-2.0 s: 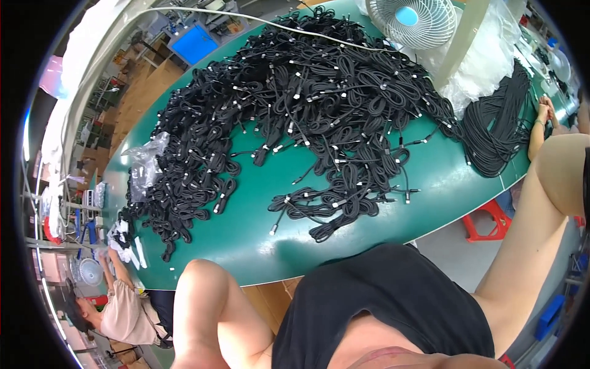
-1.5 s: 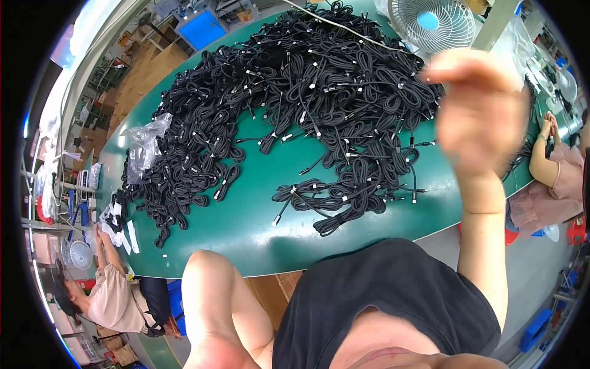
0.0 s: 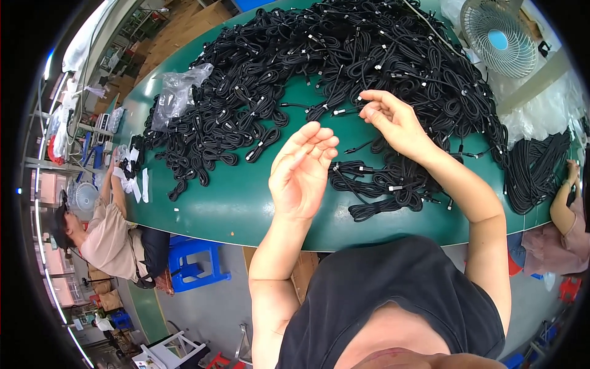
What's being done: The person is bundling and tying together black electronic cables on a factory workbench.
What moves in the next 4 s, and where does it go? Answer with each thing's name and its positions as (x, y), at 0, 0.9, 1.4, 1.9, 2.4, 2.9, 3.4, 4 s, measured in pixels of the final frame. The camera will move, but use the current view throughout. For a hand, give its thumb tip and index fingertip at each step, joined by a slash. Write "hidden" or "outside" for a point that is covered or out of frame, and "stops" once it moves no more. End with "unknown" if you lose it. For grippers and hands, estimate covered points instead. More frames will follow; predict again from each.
coiled black cable: (320, 113) (315, 112) (313, 148) (339, 154) (344, 152) (353, 157) (368, 168) (344, 143)
left hand: (297, 147)/(310, 124) (353, 164)/(361, 168) (299, 147)/(312, 135) (342, 159)/(345, 144) (338, 147)/(356, 140) (327, 146)/(364, 133) (369, 185)/(364, 142) (346, 149)/(346, 130)
right hand: (369, 112)/(362, 97) (324, 109)/(324, 103) (344, 166)/(341, 144) (372, 169)/(374, 160) (387, 154)/(388, 133) (388, 170)/(388, 156) (383, 174)/(382, 163) (382, 165)/(387, 158)

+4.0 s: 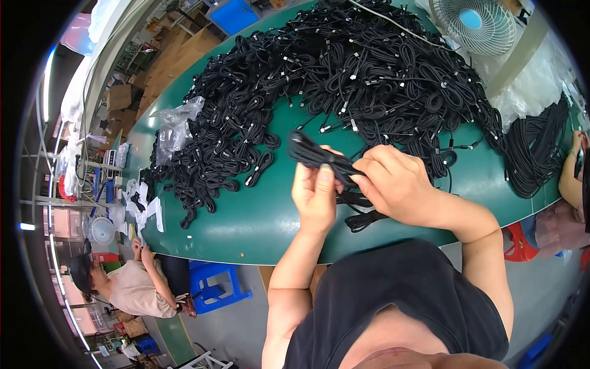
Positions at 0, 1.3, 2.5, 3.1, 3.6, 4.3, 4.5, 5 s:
coiled black cable: (324, 161) (372, 189) (333, 165) (330, 174) hidden hidden hidden hidden
coiled black cable: hidden hidden hidden hidden hidden (357, 125) (349, 135) (303, 115)
left hand: (325, 167)/(324, 148) (352, 191)/(376, 191) (331, 169)/(330, 146) (326, 169)/(323, 155) (369, 226)/(378, 226) (304, 152)/(302, 137) (327, 138)/(341, 132) (299, 127)/(309, 105)
right hand: (364, 178)/(366, 170) (367, 171)/(355, 164) (412, 262)/(414, 226) (415, 267)/(413, 227) (359, 209)/(347, 191) (374, 124)/(361, 109) (362, 129)/(344, 102) (344, 149)/(349, 139)

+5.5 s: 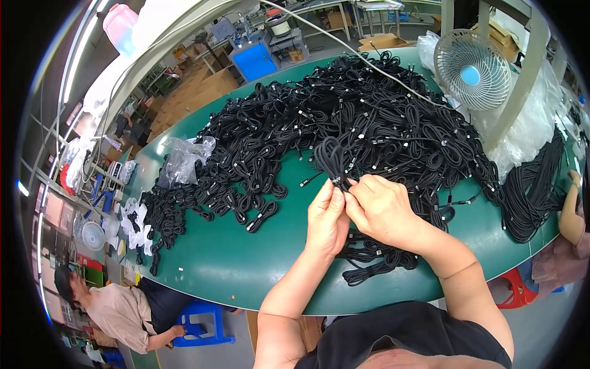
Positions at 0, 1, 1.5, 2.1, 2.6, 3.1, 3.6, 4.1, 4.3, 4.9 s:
coiled black cable: (336, 168) (343, 205) (317, 183) (333, 188) (323, 181) (342, 192) (358, 207) (365, 205) (358, 200) (315, 169)
left hand: (336, 188)/(342, 172) (299, 190)/(330, 192) (307, 181)/(326, 172) (333, 198)/(337, 179) (323, 186)/(328, 171) (327, 190)/(350, 180) (343, 198)/(359, 196) (350, 198)/(373, 203) (349, 196)/(367, 194) (309, 180)/(322, 177)
right hand: (352, 198)/(356, 195) (348, 190)/(354, 185) (340, 225)/(338, 193) (352, 201)/(357, 195) (357, 205)/(368, 204) (365, 180)/(374, 150) (360, 167)/(346, 171) (372, 150)/(346, 157) (375, 148)/(351, 144) (369, 168)/(360, 141)

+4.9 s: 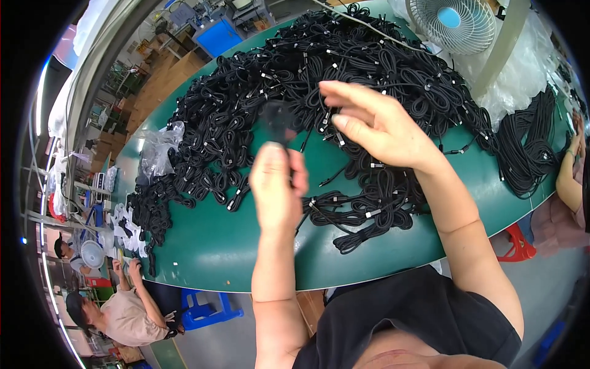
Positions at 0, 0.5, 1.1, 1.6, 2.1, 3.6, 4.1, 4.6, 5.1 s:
coiled black cable: hidden (334, 141) (299, 139) (275, 152) (267, 147) (324, 153) (359, 167) (355, 154) (302, 136)
left hand: (274, 146)/(290, 140) (253, 147)/(264, 136) (288, 146)/(305, 148) (277, 158)/(290, 130) (273, 155)/(279, 132) (307, 158)/(338, 155) (349, 178)/(370, 186) (341, 167)/(356, 166) (281, 152)/(313, 140)
right hand: (341, 121)/(326, 91) (351, 155)/(344, 136) (332, 165)/(322, 139) (327, 179)/(314, 153) (336, 163)/(339, 156) (344, 118)/(341, 107) (343, 97)/(326, 125) (371, 76)/(342, 101) (327, 141)/(319, 140)

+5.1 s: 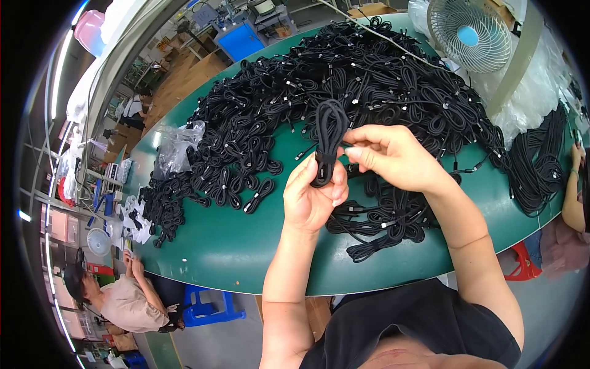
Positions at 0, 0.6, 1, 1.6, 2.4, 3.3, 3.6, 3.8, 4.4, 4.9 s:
coiled black cable: (328, 144) (334, 161) (313, 153) (332, 153) (350, 163) (369, 167) (379, 168) (380, 170) (356, 180) (378, 182)
left hand: (306, 157)/(337, 148) (327, 186)/(325, 149) (311, 155)/(315, 142) (327, 168)/(337, 146) (331, 163)/(350, 150) (367, 179)/(376, 178) (380, 186)/(380, 185) (378, 186)/(378, 184) (319, 163)/(349, 177) (350, 169)/(379, 187)
right hand: (351, 150)/(343, 149) (361, 178)/(363, 175) (348, 171)/(358, 164) (341, 172)/(352, 169) (364, 143)/(353, 115) (357, 126)/(351, 133) (374, 105)/(357, 111) (385, 93)/(363, 117) (367, 135)/(349, 159) (403, 98)/(381, 134)

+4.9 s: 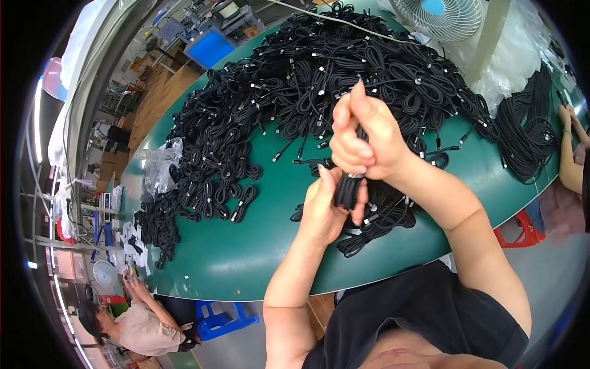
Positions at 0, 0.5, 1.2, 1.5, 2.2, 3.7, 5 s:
coiled black cable: (350, 177) (308, 149) (301, 158) (292, 165) (294, 175) (293, 151) (210, 151)
left hand: (321, 167)/(356, 180) (313, 172)/(329, 163) (315, 175)/(325, 171) (306, 187)/(320, 183) (305, 206)/(323, 200) (312, 165)/(280, 152) (193, 176)/(219, 155)
right hand: (363, 84)/(342, 128) (332, 93)/(321, 94) (331, 154)/(320, 147) (328, 165)/(314, 160) (321, 175)/(317, 166) (311, 178)/(306, 158) (330, 119)/(328, 94)

